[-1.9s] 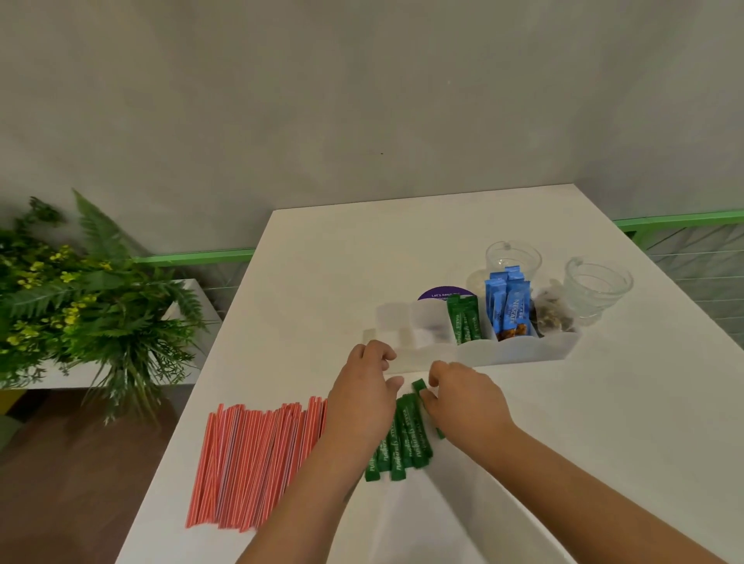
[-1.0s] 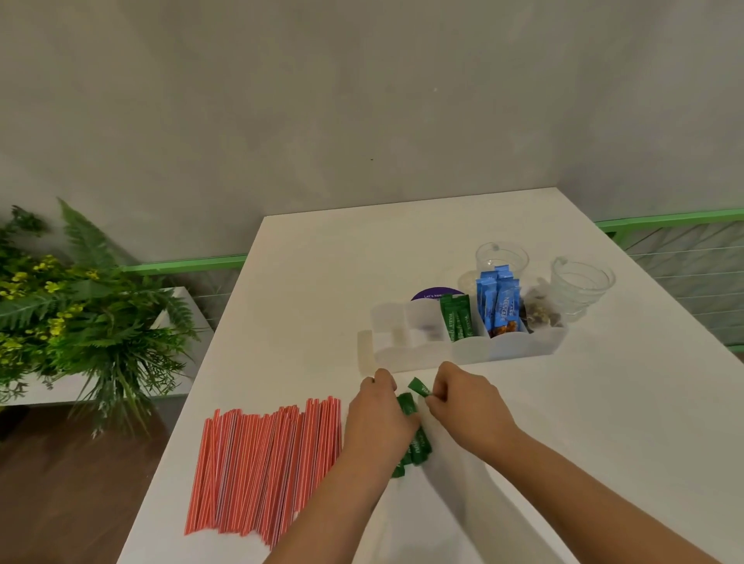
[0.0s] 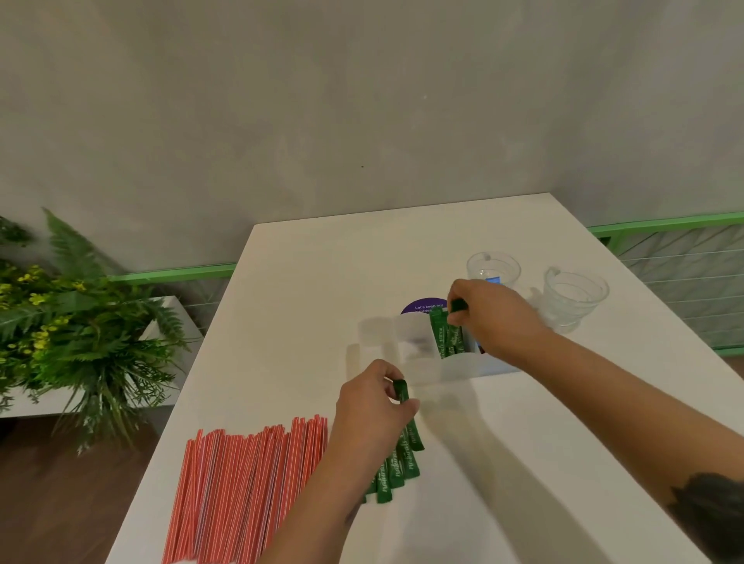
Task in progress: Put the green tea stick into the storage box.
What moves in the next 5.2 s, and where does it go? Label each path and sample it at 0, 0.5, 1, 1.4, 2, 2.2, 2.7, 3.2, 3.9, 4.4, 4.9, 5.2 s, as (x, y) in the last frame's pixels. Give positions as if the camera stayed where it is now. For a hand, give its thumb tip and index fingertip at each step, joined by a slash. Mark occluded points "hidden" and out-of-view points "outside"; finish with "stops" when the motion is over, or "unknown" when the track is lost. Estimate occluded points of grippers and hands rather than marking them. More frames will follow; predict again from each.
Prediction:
green tea stick: (409, 417) (416, 409) (439, 342) (461, 324) (458, 328) (444, 331) hidden hidden hidden hidden hidden hidden
green tea stick: (406, 454) (406, 454) (406, 454) (406, 454) (406, 454) (406, 454) (406, 454) (404, 422) (421, 424) (467, 385) (505, 328) (481, 319)
green tea stick: (357, 486) (357, 486) (357, 486) (357, 486) (357, 486) (357, 486) (357, 486) (357, 486) (352, 452) (421, 344) (450, 332) (449, 334)
left hand: (419, 395)/(405, 373) (425, 387)/(411, 372) (431, 321)/(430, 319) (461, 299)/(455, 299) (458, 315)/(453, 300) (440, 309)/(436, 298) (362, 374)/(362, 356) (349, 422)/(343, 404) (352, 441)/(346, 405) (414, 331)/(414, 315) (439, 313)/(441, 304) (435, 327)/(440, 321)
right hand: (450, 310)/(450, 304) (449, 327)/(443, 321) (453, 285)/(457, 267) (479, 282)/(483, 262) (479, 311)/(482, 295) (467, 319)/(467, 307) (404, 401)/(403, 382) (411, 423)/(404, 401) (424, 411)/(409, 379) (471, 384)/(463, 368) (508, 316)/(501, 316) (491, 298)/(484, 301)

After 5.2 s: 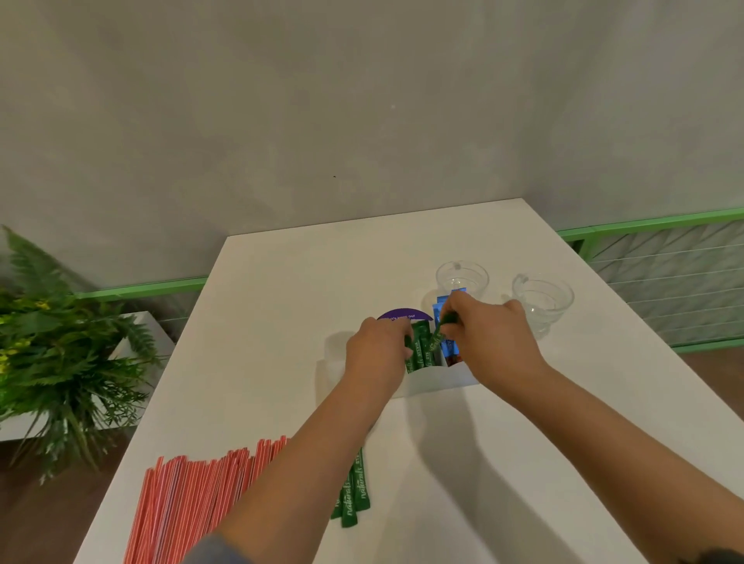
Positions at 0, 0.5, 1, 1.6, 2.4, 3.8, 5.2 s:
green tea stick: (441, 333) (419, 343) hidden hidden hidden hidden hidden
green tea stick: (360, 480) (360, 480) (360, 480) (360, 480) (365, 469) (418, 346) hidden
green tea stick: (337, 508) (337, 508) (337, 508) (337, 508) (321, 486) (358, 407) (425, 338)
left hand: (400, 340)/(406, 333) (401, 339)/(404, 326) (411, 342)/(400, 314) (341, 383)/(336, 363) (330, 449)/(321, 424) (359, 389)/(360, 368) (425, 346)/(412, 317)
right hand: (451, 310)/(445, 314) (430, 345)/(423, 345) (440, 348)/(432, 323) (365, 397)/(362, 377) (369, 446)/(360, 410) (444, 340)/(431, 341) (456, 341)/(458, 320)

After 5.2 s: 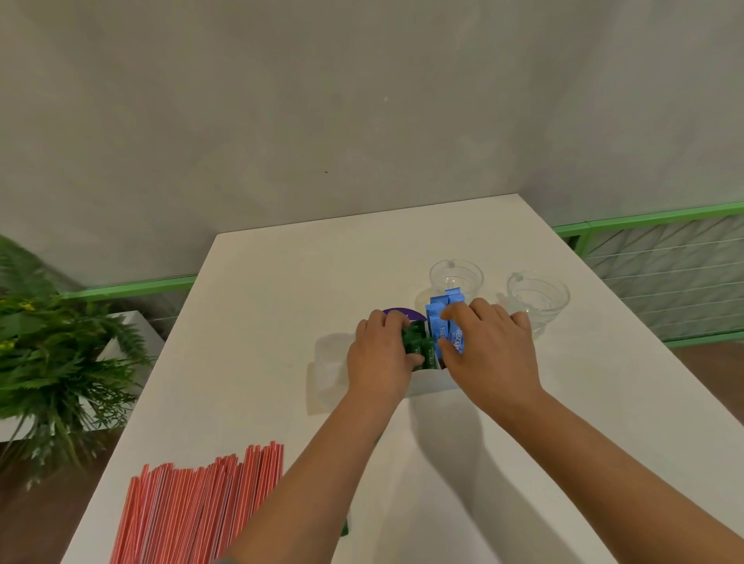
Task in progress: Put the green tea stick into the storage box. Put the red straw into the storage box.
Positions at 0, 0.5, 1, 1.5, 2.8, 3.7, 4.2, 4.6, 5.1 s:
green tea stick: (345, 528) (345, 528) (339, 479) (375, 433) (397, 351) hidden hidden hidden hidden
left hand: (418, 348)/(404, 319) (353, 392)/(343, 371) (346, 478)/(340, 445) (376, 435)/(373, 411) (381, 431)/(368, 399) (227, 479)/(221, 457) (165, 535)/(150, 513) (144, 515)/(120, 508) (160, 513)/(140, 519)
right hand: (449, 343)/(452, 322) (405, 373)/(407, 357) (371, 415)/(370, 389) (375, 426)/(380, 423) (401, 350)/(403, 331) (274, 440)/(283, 417) (240, 489)/(256, 457) (215, 494)/(252, 471) (203, 503)/(237, 479)

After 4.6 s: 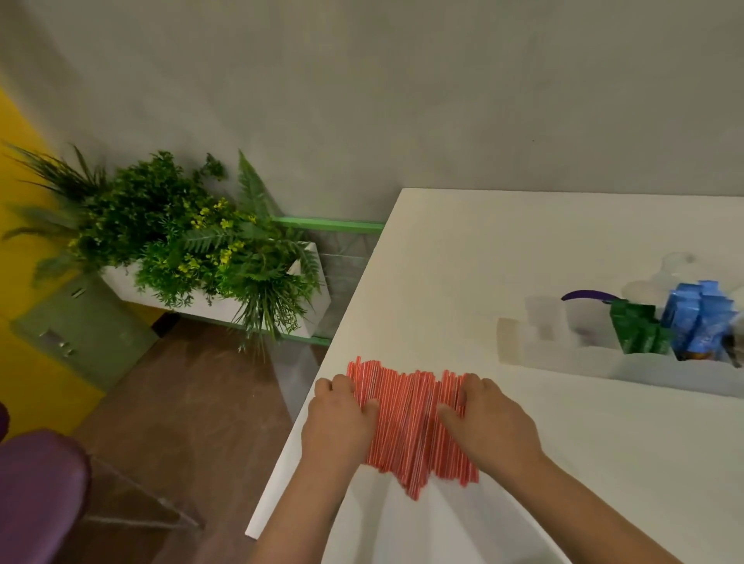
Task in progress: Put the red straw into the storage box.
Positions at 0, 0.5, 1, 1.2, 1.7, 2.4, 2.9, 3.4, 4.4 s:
bunch of red straws: hidden hidden hidden (440, 420) (415, 374) (448, 370) (525, 349) (533, 376) (548, 302)
left hand: (375, 390)/(352, 379) (376, 395)/(359, 394) (367, 386)/(356, 397) (360, 377)/(356, 381) (415, 376)/(426, 387) (452, 372)/(462, 375) (516, 372)/(547, 378) (529, 396)/(552, 406) (554, 313)/(545, 293)
right hand: (437, 393)/(460, 389) (417, 399)/(438, 391) (443, 400)/(438, 404) (449, 399)/(446, 403) (425, 361)/(426, 385) (456, 358)/(457, 366) (517, 340)/(521, 290) (531, 362)/(523, 320) (541, 270)/(541, 269)

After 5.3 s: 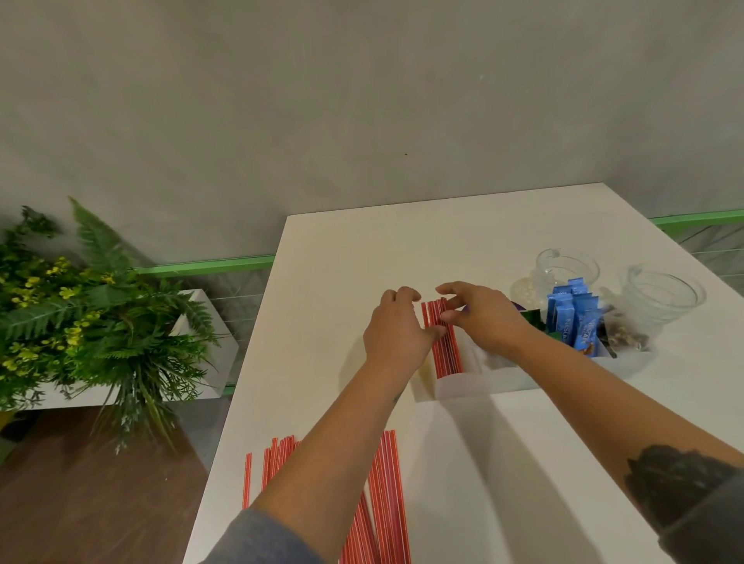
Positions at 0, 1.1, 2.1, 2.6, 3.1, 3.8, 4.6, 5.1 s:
bunch of red straws: hidden hidden hidden hidden (276, 466) (341, 462) (419, 438) (442, 426)
left hand: (443, 321)/(419, 292) (399, 322)/(381, 294) (299, 481)/(246, 460) (290, 476)/(262, 505) (272, 460)/(269, 465) (331, 447)/(348, 452) (424, 419)/(445, 421) (447, 423)/(469, 419)
right hand: (443, 310)/(436, 287) (437, 302)/(448, 277) (307, 474)/(352, 465) (351, 462)/(347, 464) (360, 466)/(347, 479) (344, 443)/(351, 458) (414, 399)/(388, 364) (439, 409)/(415, 392)

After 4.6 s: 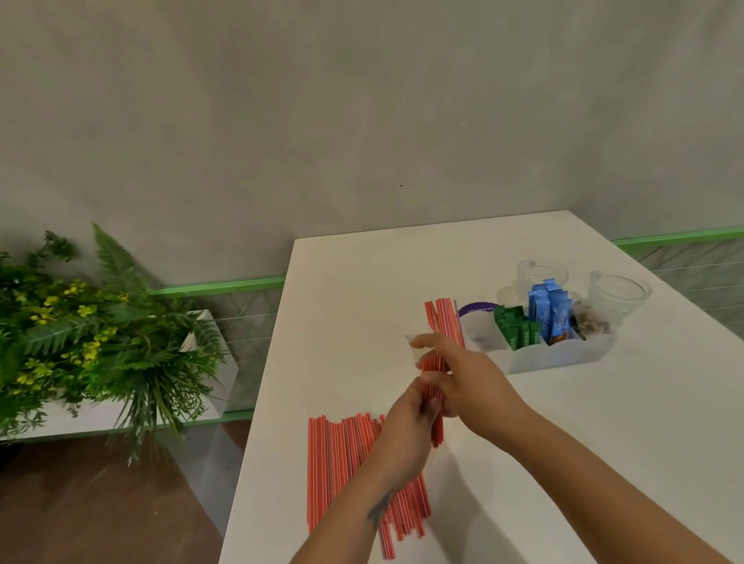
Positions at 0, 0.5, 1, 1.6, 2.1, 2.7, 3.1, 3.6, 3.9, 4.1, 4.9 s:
bunch of red straws: (434, 398) (449, 394) (429, 352) (441, 371) (446, 378) (463, 351) (455, 306) (449, 325) stops
left hand: (436, 385)/(453, 383) (453, 394)/(471, 390) (435, 352)/(451, 348) (446, 360)/(457, 344) (454, 372)/(467, 365) (465, 354)/(485, 350) (459, 303)/(458, 305) (447, 328)/(443, 322) (452, 321)/(441, 317) (453, 319)/(436, 310) (436, 318)/(428, 286)
right hand: (428, 367)/(406, 340) (448, 376)/(427, 364) (438, 374)/(447, 353) (455, 376)/(437, 368) (452, 386)/(468, 363) (462, 337)/(453, 336) (454, 280)/(447, 280) (448, 316)/(447, 302) (455, 314)/(446, 294) (457, 313)/(451, 292) (454, 310)/(444, 281)

